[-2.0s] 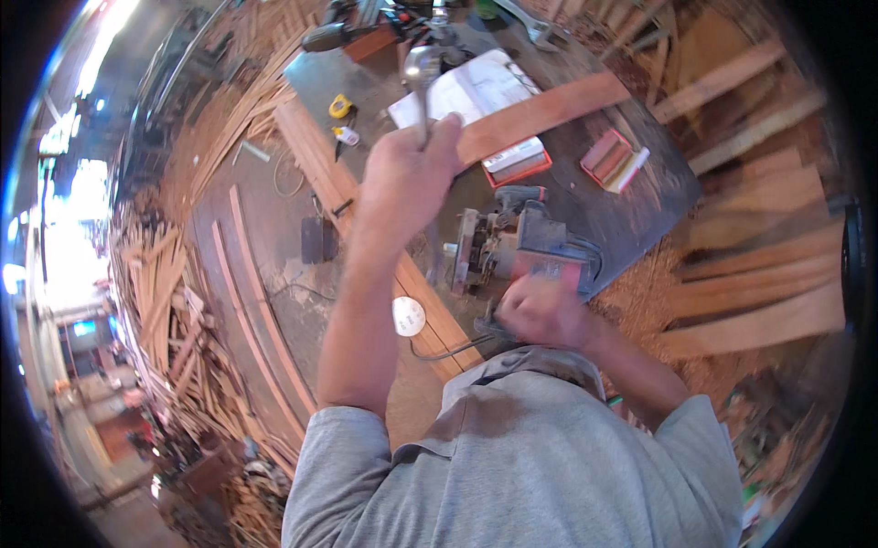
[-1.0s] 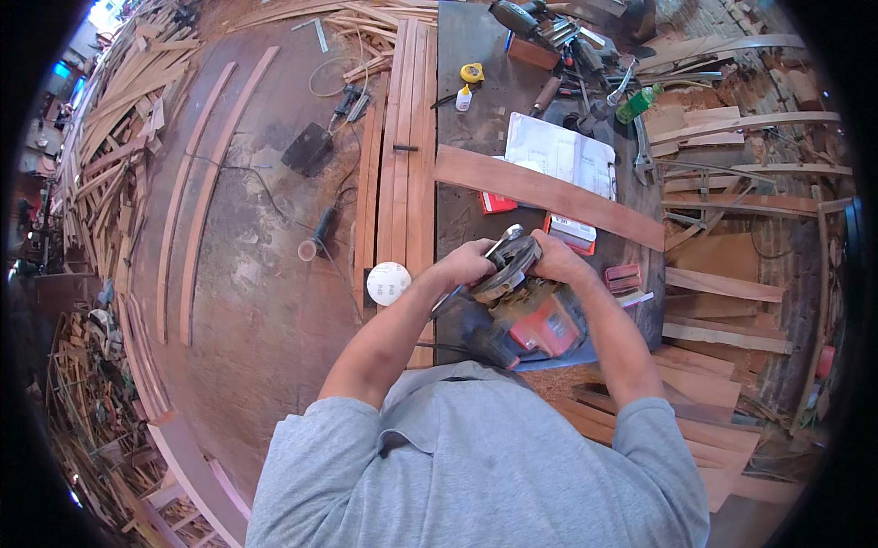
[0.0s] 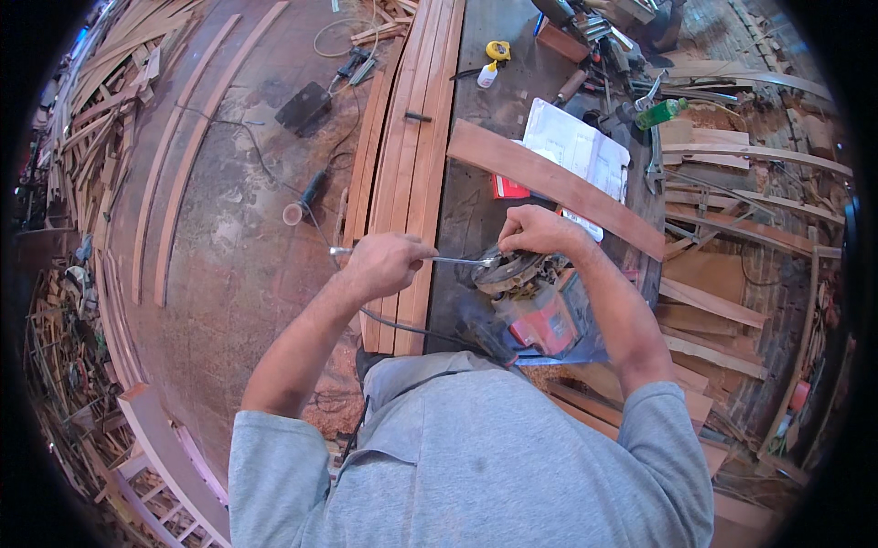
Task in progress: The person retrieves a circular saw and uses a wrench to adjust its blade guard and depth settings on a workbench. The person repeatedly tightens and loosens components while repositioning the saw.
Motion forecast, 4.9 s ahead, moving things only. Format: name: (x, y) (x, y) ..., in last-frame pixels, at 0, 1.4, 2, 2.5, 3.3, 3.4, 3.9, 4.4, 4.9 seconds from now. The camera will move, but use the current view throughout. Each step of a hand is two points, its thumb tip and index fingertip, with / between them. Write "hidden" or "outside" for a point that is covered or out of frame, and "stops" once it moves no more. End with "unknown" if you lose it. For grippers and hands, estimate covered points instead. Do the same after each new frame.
long silver combination wrench: (416, 256) (431, 313) (438, 329) (437, 333) (436, 325) (434, 322) (456, 327) (442, 304) (440, 304)
left hand: (416, 264)/(430, 256) (413, 335)/(439, 309) (428, 348)/(447, 317) (429, 349)/(445, 317) (432, 342)/(450, 310) (431, 340)/(448, 308) (457, 339)/(475, 306) (439, 327)/(462, 297) (431, 322)/(454, 294)
right hand: (506, 248)/(515, 239) (586, 301)/(566, 303) (592, 311)/(570, 309) (592, 310)/(566, 309) (597, 315)/(569, 312) (597, 316)/(570, 312) stops

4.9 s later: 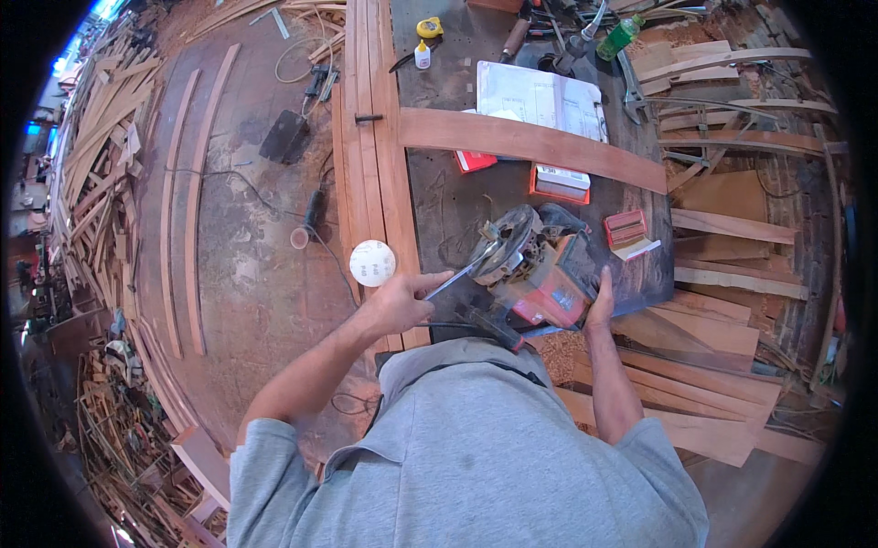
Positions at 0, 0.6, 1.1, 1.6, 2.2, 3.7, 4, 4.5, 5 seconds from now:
long silver combination wrench: (434, 292) (397, 268) (401, 341) (446, 313) (541, 189) (438, 230) (441, 233) (433, 222) (436, 221)
red and grey power tool (router/saw): (535, 271) (527, 276) (530, 281) (522, 270) (514, 275) (510, 263) (510, 270) (503, 277) (502, 279)
small metal cutter bit with collet nut: hidden hidden (473, 239) (475, 209) hidden hidden hidden hidden hidden
left hand: (428, 312)/(446, 279) (387, 279)/(402, 269) (424, 322)/(425, 308) (459, 306)/(472, 289) (551, 205)/(524, 197) (462, 201)/(470, 209) (464, 202)/(471, 214) (453, 200)/(458, 212) (455, 205)/(467, 222)
right hand: (610, 267)/(586, 265) (603, 261)/(577, 270) (491, 346)/(508, 340) (452, 322)/(471, 313) (448, 329)/(464, 322) (501, 222)/(504, 202) (492, 230)/(498, 210) (484, 226)/(489, 207) (480, 233)/(492, 205)

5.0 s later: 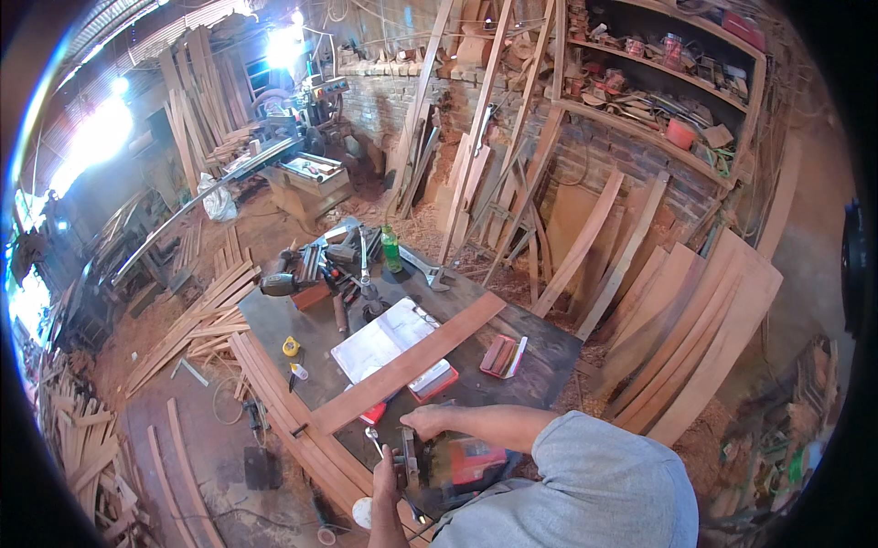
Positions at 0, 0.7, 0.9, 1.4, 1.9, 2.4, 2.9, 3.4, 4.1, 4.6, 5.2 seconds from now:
long silver combination wrench: (387, 463) (387, 467) (387, 462) (388, 463) (388, 462) (390, 465) (389, 457) (395, 476) (394, 504) (394, 504) (425, 522)
left hand: (388, 446)/(407, 449) (384, 445)/(403, 455) (383, 444)/(402, 454) (388, 442)/(402, 453) (386, 443)/(403, 450) (388, 444)/(406, 451) (394, 438)/(407, 448) (392, 459)/(399, 458) (406, 500)/(406, 479) (403, 500)/(404, 473) (431, 534)/(427, 515)
right hand: (417, 449)/(412, 427) (419, 446)/(410, 429) (418, 444)/(410, 428) (420, 445)/(410, 428) (422, 444)/(415, 429) (424, 443)/(413, 429) (423, 447)/(414, 431) (405, 452)/(404, 441) (405, 454)/(407, 438) (407, 456)/(409, 441) (424, 462)/(421, 450)

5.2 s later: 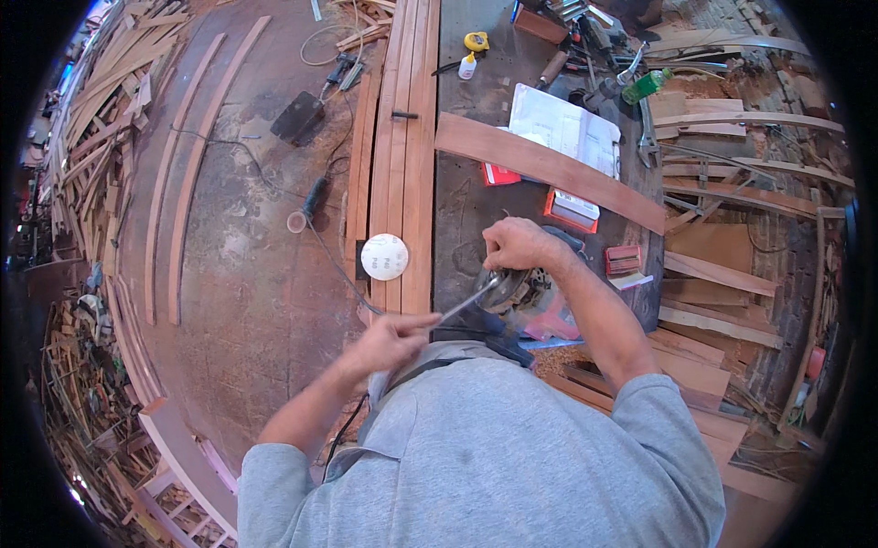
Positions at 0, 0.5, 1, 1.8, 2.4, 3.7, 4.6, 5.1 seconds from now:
long silver combination wrench: (432, 323) (424, 265) (403, 226) (403, 230) (419, 253) (422, 222) (376, 280) (368, 286)
red and grey power tool (router/saw): (531, 301) (549, 287) (501, 297) (488, 291) (504, 284) (518, 283) stops
small metal cutter bit with collet nut: hidden hidden (496, 232) (485, 228) (496, 230) (516, 222) hidden hidden
left hand: (425, 342)/(439, 317) (408, 279)/(426, 264) (387, 236)/(408, 227) (396, 235)/(383, 233) (415, 260)/(413, 242) (409, 238)/(405, 234) (392, 293)/(385, 293) (384, 301)/(378, 301)
right hand: (490, 267)/(499, 252) (565, 210)/(564, 203) (570, 293)/(543, 292) (483, 239)/(501, 237) (499, 224)/(496, 229) (516, 227)/(526, 222) (519, 223)/(522, 212) (527, 214)/(532, 210)

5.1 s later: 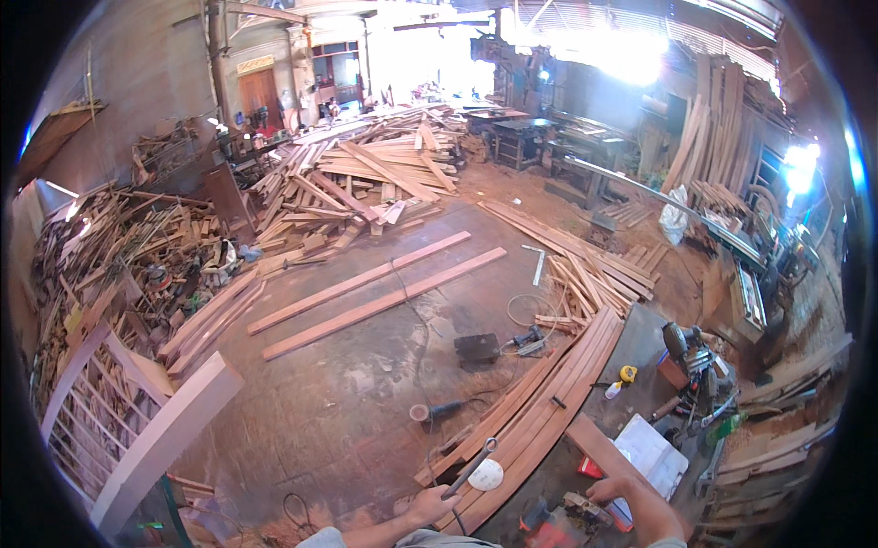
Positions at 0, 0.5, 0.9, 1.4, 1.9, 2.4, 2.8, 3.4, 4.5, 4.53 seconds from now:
long silver combination wrench: (457, 482) (443, 478) (440, 481) (443, 480) (442, 482) stops
left hand: (460, 497)/(452, 496) (445, 493)/(440, 489) (445, 497)/(440, 495) (449, 489)/(443, 489) (449, 490)/(444, 490) (442, 497)/(438, 497) (437, 498)/(433, 498) stops
right hand: (588, 507)/(593, 507) (598, 504)/(601, 504) (592, 510)/(595, 511) (599, 498)/(598, 498) (605, 498)/(601, 496) (597, 509)/(598, 507) (587, 512)/(590, 512) (586, 515)/(591, 512) (591, 513)/(593, 510) (597, 505)/(600, 502)

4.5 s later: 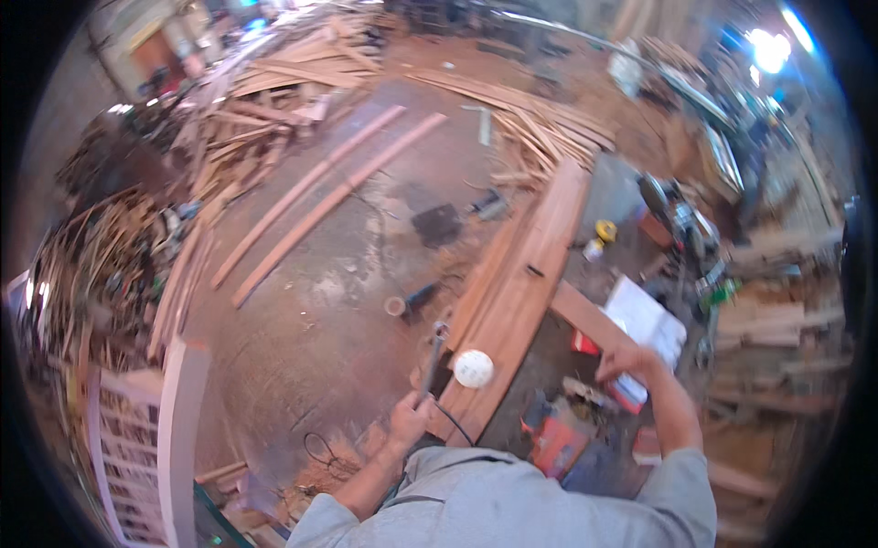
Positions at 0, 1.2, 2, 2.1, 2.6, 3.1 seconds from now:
long silver combination wrench: (425, 388) (524, 415) (481, 336) (512, 314) (554, 344) (578, 329)
small metal cutter bit with collet nut: hidden (598, 354) (605, 342) (608, 337) (602, 326) (599, 324)
left hand: (427, 398)/(427, 405) (581, 390)/(585, 390) (539, 329)/(541, 345) (530, 328)/(528, 344) (549, 350)/(561, 326) (560, 347)/(581, 318)
right hand: (600, 381)/(601, 376) (607, 360)/(607, 357) (602, 340)/(600, 338) (605, 336)/(606, 339) (601, 327)/(606, 324) (597, 325)/(604, 321)

